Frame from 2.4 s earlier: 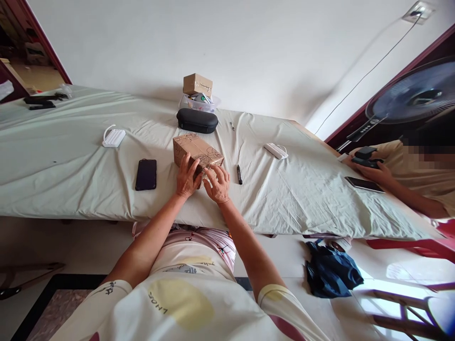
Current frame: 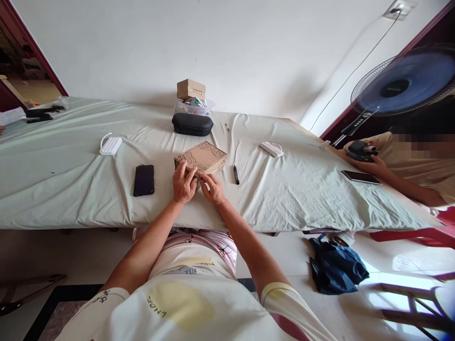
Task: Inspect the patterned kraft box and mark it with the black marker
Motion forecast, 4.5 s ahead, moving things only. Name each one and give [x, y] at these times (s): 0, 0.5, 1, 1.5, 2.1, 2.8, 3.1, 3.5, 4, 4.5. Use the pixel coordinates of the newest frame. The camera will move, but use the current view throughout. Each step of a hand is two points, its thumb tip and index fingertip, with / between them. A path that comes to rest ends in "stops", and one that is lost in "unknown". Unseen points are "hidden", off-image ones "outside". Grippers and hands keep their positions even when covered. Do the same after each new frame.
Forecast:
left hand: [196, 178]/[195, 167] [195, 177]/[198, 170] [181, 171]/[187, 167] [180, 172]/[179, 165] [189, 180]/[175, 164] [196, 177]/[171, 160] [190, 171]/[172, 160] [178, 168]/[171, 162] [178, 168]/[177, 166] [179, 174]/[179, 171]
right hand: [202, 182]/[196, 172] [211, 176]/[207, 167] [224, 172]/[225, 163] [222, 175]/[224, 164] [212, 178]/[222, 167] [207, 174]/[225, 161] [223, 170]/[227, 164] [224, 171]/[224, 165] [229, 170]/[229, 167] [223, 172]/[222, 169]

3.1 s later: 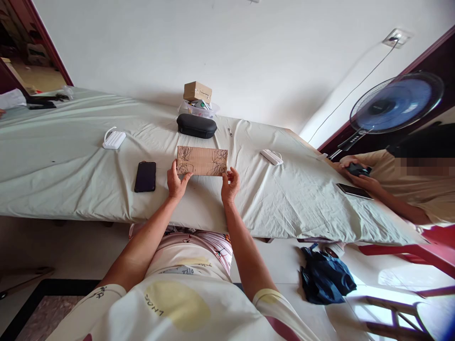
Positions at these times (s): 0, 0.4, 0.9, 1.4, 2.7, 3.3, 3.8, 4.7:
patterned kraft cardboard box: [202, 161] [201, 160] [207, 165] [204, 163] [202, 162] [201, 159] [200, 162] [192, 164]
left hand: [192, 171]/[175, 159] [181, 167]/[174, 161] [181, 168]/[180, 165] [181, 173]/[181, 170] [198, 178]/[177, 162] [189, 171]/[176, 163] [182, 171]/[177, 166] [186, 171]/[171, 160]
right hand: [224, 173]/[229, 167] [226, 174]/[226, 168] [231, 173]/[231, 170] [224, 175]/[223, 172] [204, 178]/[224, 166] [219, 175]/[225, 167] [220, 175]/[221, 173] [198, 188]/[202, 190]

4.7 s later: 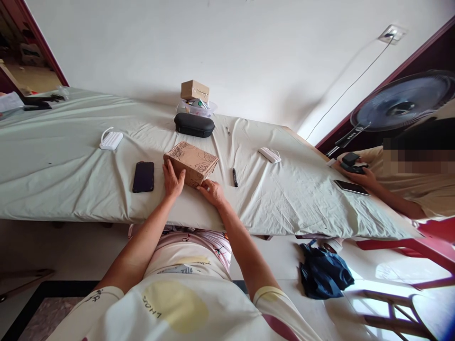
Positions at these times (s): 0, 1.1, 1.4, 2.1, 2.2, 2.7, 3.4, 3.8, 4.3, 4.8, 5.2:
patterned kraft cardboard box: [191, 163] [198, 162] [199, 162] [200, 162] [200, 162] [199, 159] [208, 159] [204, 154] stops
left hand: [184, 170]/[169, 159] [193, 176]/[191, 164] [190, 175]/[187, 161] [196, 184]/[182, 165] [195, 183]/[182, 164] [188, 171]/[180, 163] [190, 174]/[183, 162] [190, 175]/[184, 159] [187, 176]/[184, 166] [196, 184]/[181, 163] [192, 180]/[180, 162]
right hand: [196, 187]/[200, 189] [214, 177]/[220, 163] [212, 182]/[216, 170] [202, 181]/[216, 168] [203, 181]/[216, 167] [215, 175]/[213, 170] [225, 177]/[226, 168] [211, 177]/[221, 162] [211, 177]/[213, 170] [202, 184]/[214, 168] [203, 182]/[214, 167]

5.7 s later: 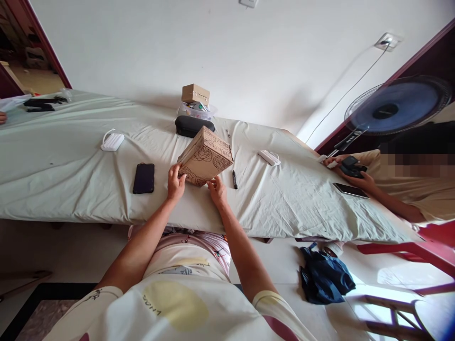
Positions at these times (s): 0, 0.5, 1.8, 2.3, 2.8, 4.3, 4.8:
patterned kraft cardboard box: [205, 156] [207, 158] [202, 164] [201, 164] [201, 165] [192, 159] [193, 160]
left hand: [184, 173]/[180, 163] [186, 174]/[183, 162] [187, 174]/[183, 162] [187, 175]/[184, 161] [187, 174]/[182, 160] [195, 178]/[191, 165] [190, 173]/[181, 164]
right hand: [207, 181]/[209, 176] [228, 175]/[236, 167] [190, 180]/[187, 169] [208, 176]/[206, 165] [220, 178]/[226, 165] [209, 175]/[211, 162] [211, 178]/[209, 170]

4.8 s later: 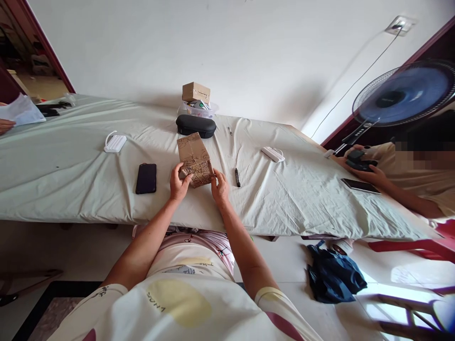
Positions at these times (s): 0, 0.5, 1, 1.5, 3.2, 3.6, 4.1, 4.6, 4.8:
patterned kraft cardboard box: [195, 159] [200, 159] [201, 160] [205, 160] [207, 161] [205, 160] stops
left hand: [191, 173]/[182, 164] [185, 170]/[180, 170] [182, 169]/[180, 171] [190, 173]/[185, 173] [188, 176]/[191, 163] [187, 175]/[187, 161] [186, 177]/[181, 164] [194, 180]/[177, 161] [196, 180]/[179, 161]

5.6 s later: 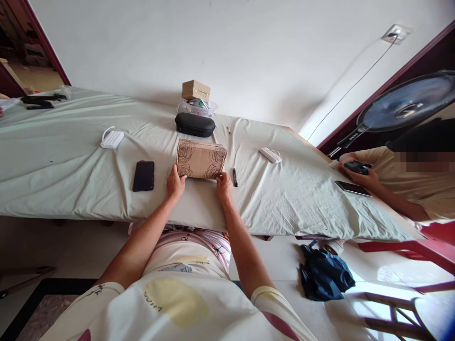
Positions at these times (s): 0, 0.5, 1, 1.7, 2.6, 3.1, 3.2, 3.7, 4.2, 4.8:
black marker pen: [235, 177] [235, 177] [231, 174] [229, 174] [223, 168] [146, 172] [151, 174] [145, 168] [233, 157] hidden
left hand: [184, 174]/[176, 164] [177, 176]/[179, 171] [181, 175]/[180, 170] [187, 159]/[184, 147] [187, 163]/[185, 150] [191, 170]/[185, 150] [192, 170]/[186, 150] [191, 171]/[184, 150] [190, 172]/[183, 151] [183, 175]/[181, 160]
right hand: [218, 178]/[218, 175] [224, 178]/[221, 176] [230, 182]/[230, 176] [230, 182]/[230, 178] [237, 173]/[237, 168] [190, 180]/[186, 177] [188, 180]/[185, 178] [196, 176]/[193, 174] [238, 164]/[237, 158] [222, 177]/[222, 175]

